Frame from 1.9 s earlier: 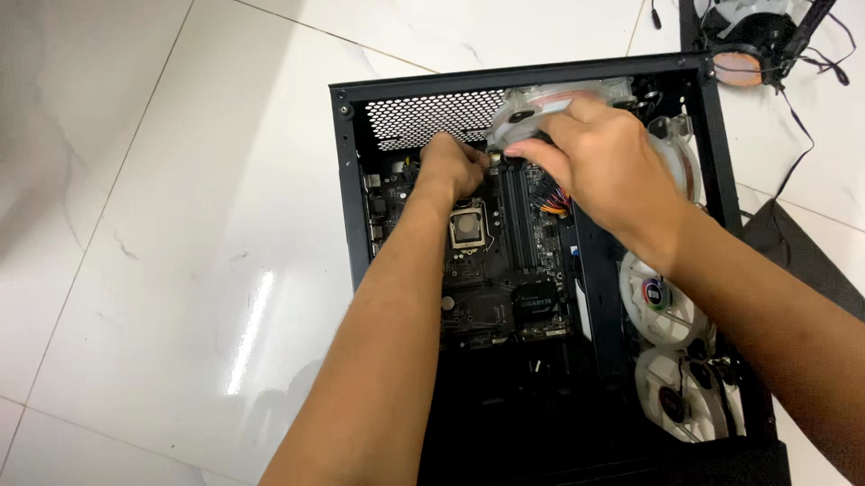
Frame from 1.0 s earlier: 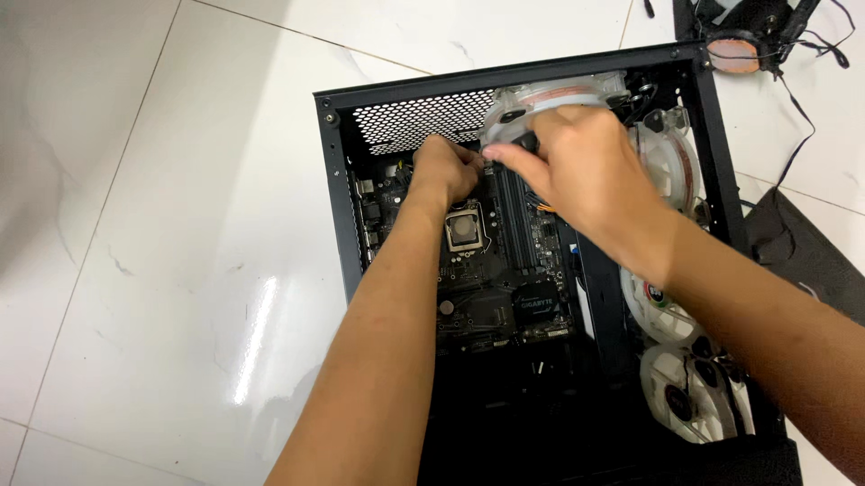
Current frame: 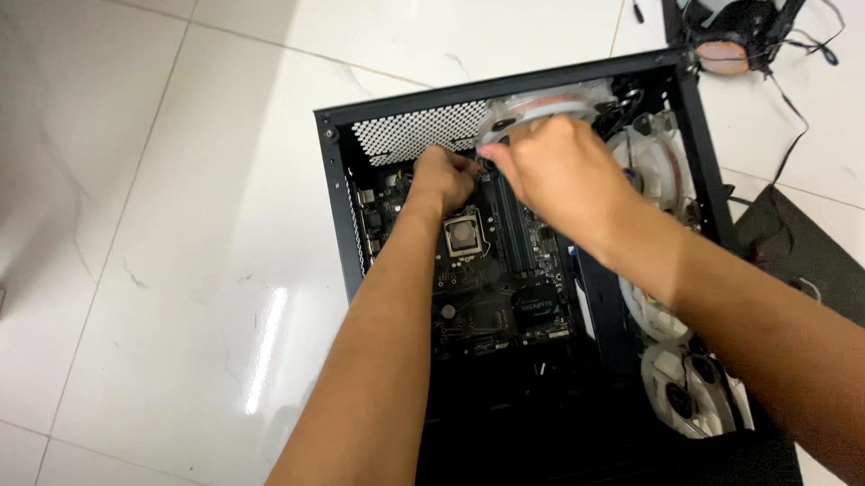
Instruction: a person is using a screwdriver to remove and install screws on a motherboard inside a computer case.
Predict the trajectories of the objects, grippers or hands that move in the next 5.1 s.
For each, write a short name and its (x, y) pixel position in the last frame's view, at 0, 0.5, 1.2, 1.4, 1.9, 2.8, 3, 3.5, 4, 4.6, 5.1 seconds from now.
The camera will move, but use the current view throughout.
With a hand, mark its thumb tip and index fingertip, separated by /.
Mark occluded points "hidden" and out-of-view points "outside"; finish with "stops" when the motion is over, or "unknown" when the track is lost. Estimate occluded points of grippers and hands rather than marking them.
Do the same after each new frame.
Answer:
black-handled screwdriver: (501, 143) (511, 170) (759, 284) (679, 468) outside (512, 364) (483, 340) (431, 306) (421, 304) (412, 319) (423, 321)
bunch of small black screws: hidden hidden (429, 381) (432, 399) (453, 431) hidden hidden hidden hidden hidden hidden
small black screw: hidden hidden hidden hidden hidden (463, 358) (441, 336) hidden hidden hidden hidden
left hand: (471, 169)/(471, 163) (500, 222)/(501, 233) (426, 288)/(487, 289) (422, 301)/(495, 311) (385, 333)/(543, 306) (355, 457)/(397, 485) (322, 361)/(344, 365) (375, 352)/(372, 334) (375, 329)/(370, 320) (378, 371)/(381, 350) (376, 342)/(368, 356)
right hand: (490, 166)/(526, 179) (489, 174)/(514, 186) (638, 299)/(654, 250) (551, 441)/(540, 428) outside/(452, 434) (464, 381)/(467, 368) (439, 349)/(442, 340) (409, 333)/(415, 320) (403, 325)/(404, 317) (411, 331)/(408, 319) (401, 335)/(409, 327)

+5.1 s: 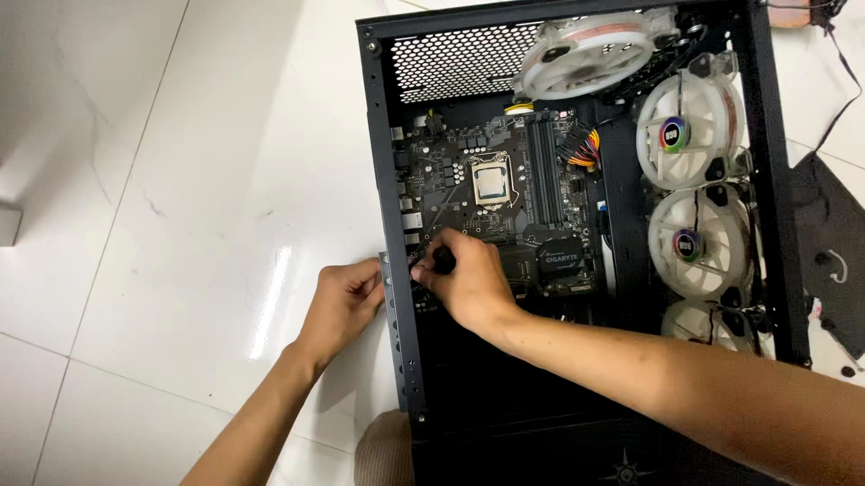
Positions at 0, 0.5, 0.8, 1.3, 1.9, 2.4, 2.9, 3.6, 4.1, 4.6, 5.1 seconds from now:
black-handled screwdriver: (442, 261) (446, 255) (466, 246) (482, 269) (464, 270) (467, 278) (453, 276) (458, 280) (433, 302) (426, 296) (427, 288)
left hand: (392, 282)/(384, 295) (400, 280)/(387, 294) (401, 285)/(390, 298) (397, 282)/(391, 296) (400, 282)/(395, 294) (394, 284)/(390, 293) (402, 280)/(399, 295) (389, 283)/(387, 292) (390, 289)/(389, 296) (395, 295)/(396, 292) (391, 294)/(395, 272)
right hand: (419, 273)/(427, 265) (417, 272)/(426, 261) (452, 233)/(454, 267) (458, 270)/(451, 267) (443, 272)/(438, 267) (445, 277)/(439, 269) (435, 279)/(425, 266) (470, 302)/(450, 271) (441, 276)/(425, 275) (420, 272)/(428, 270) (423, 267)/(425, 263)

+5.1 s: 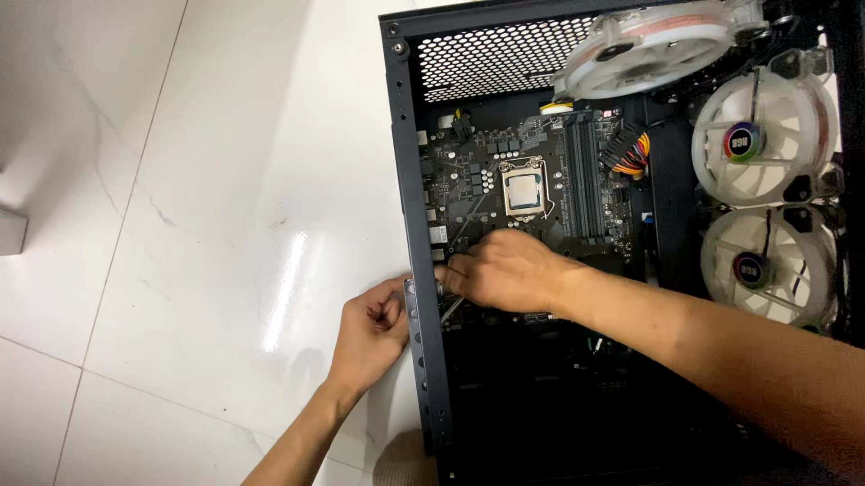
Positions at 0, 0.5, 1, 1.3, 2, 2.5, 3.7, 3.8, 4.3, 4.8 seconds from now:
black-handled screwdriver: (456, 305) (461, 308) (493, 281) (475, 280) (469, 274) (472, 275) (465, 274) (465, 274) (462, 272) (461, 266)
left hand: (415, 309)/(419, 283) (411, 309)/(415, 277) (412, 308)/(411, 322) (413, 310)/(411, 324) stops
right hand: (451, 283)/(453, 277) (466, 277)/(448, 274) (508, 299)/(487, 273) (490, 299)/(481, 290) (491, 297)/(483, 288) (494, 290)/(481, 283) (488, 295)/(482, 286) (483, 294)/(481, 287) (479, 296)/(488, 296) (484, 297)/(486, 295)

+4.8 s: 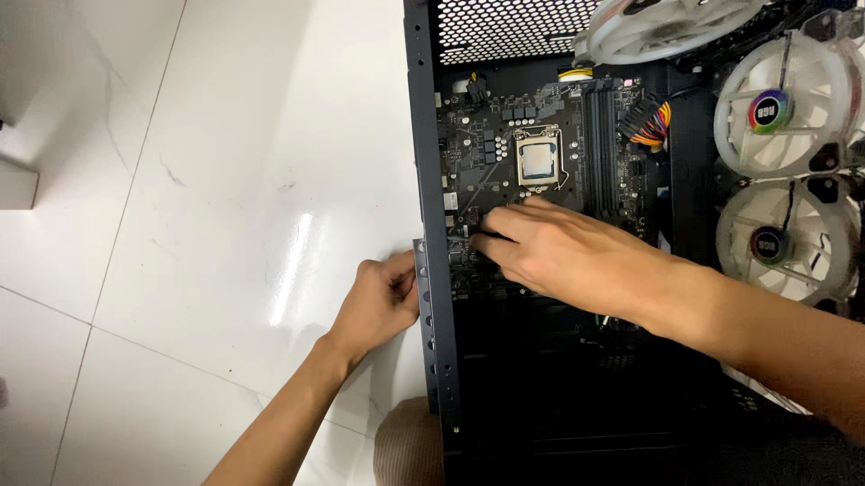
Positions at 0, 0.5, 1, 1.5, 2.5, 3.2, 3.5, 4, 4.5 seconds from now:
black-handled screwdriver: (476, 232) (474, 231) hidden hidden (454, 229) (457, 225) (455, 235) hidden hidden
left hand: (424, 279)/(417, 296) (424, 279)/(415, 295) (407, 278)/(418, 256) (417, 276)/(428, 255) stops
right hand: (498, 263)/(499, 262) (491, 260)/(494, 258) (497, 237)/(473, 229) (472, 259)/(459, 216) (491, 246)/(464, 245) (484, 250)/(469, 251) (462, 252)/(494, 236) (505, 238)/(480, 235) (476, 259)/(444, 236)

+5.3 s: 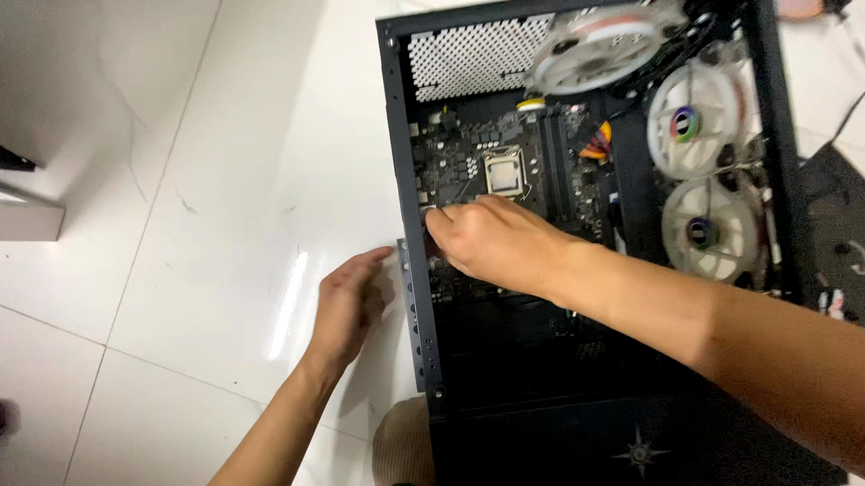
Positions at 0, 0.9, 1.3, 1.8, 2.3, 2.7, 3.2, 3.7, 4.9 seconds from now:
black-handled screwdriver: hidden (635, 315) (584, 328) (580, 350) (573, 353) (547, 369) (628, 291) (672, 235) (608, 293)
bunch of small black screws: hidden (462, 303) (482, 319) (474, 314) (474, 318) (479, 297) (458, 310) (449, 308) hidden
small black screw: hidden hidden hidden hidden hidden hidden hidden (565, 218) (521, 267)
left hand: (379, 267)/(395, 254) (424, 204)/(543, 185) (442, 213)/(566, 201) (420, 211)/(557, 192) (419, 212)/(561, 196) (428, 214)/(556, 196) (425, 216)/(535, 197) (475, 256)/(515, 194) (514, 271)/(535, 281)
right hand: (441, 235)/(431, 230) (558, 301)/(536, 271) (526, 313)/(498, 282) (509, 332)/(502, 315) (503, 341)/(482, 306) (503, 347)/(474, 333) (554, 285)/(549, 264) (587, 231)/(575, 208) (534, 277)/(525, 263)

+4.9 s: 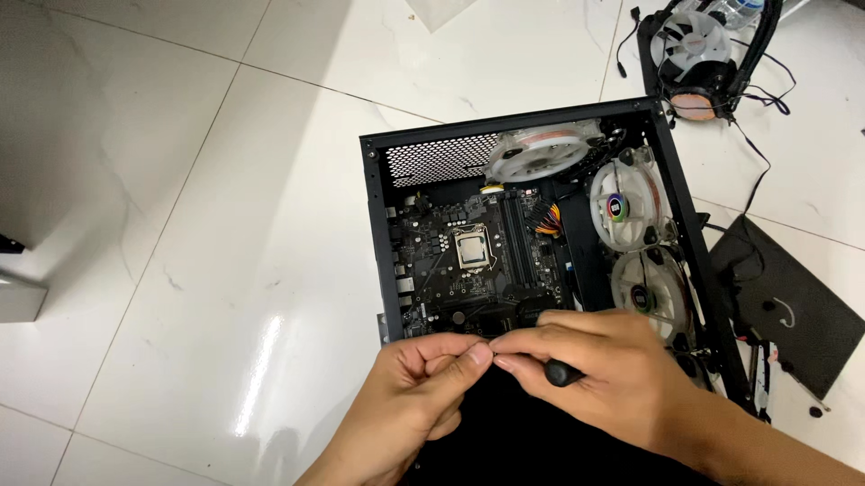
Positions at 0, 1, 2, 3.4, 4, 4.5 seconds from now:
black-handled screwdriver: (562, 373) (419, 205) (426, 193) (419, 195) (440, 177) (428, 194)
left hand: (486, 352)/(505, 359) (278, 287)/(286, 315) (363, 247)/(360, 250) stops
right hand: (502, 359)/(493, 348) (427, 211)/(420, 205) (418, 207)/(419, 206) (419, 208)/(422, 211) (442, 189)/(434, 167) (432, 198)/(427, 184)

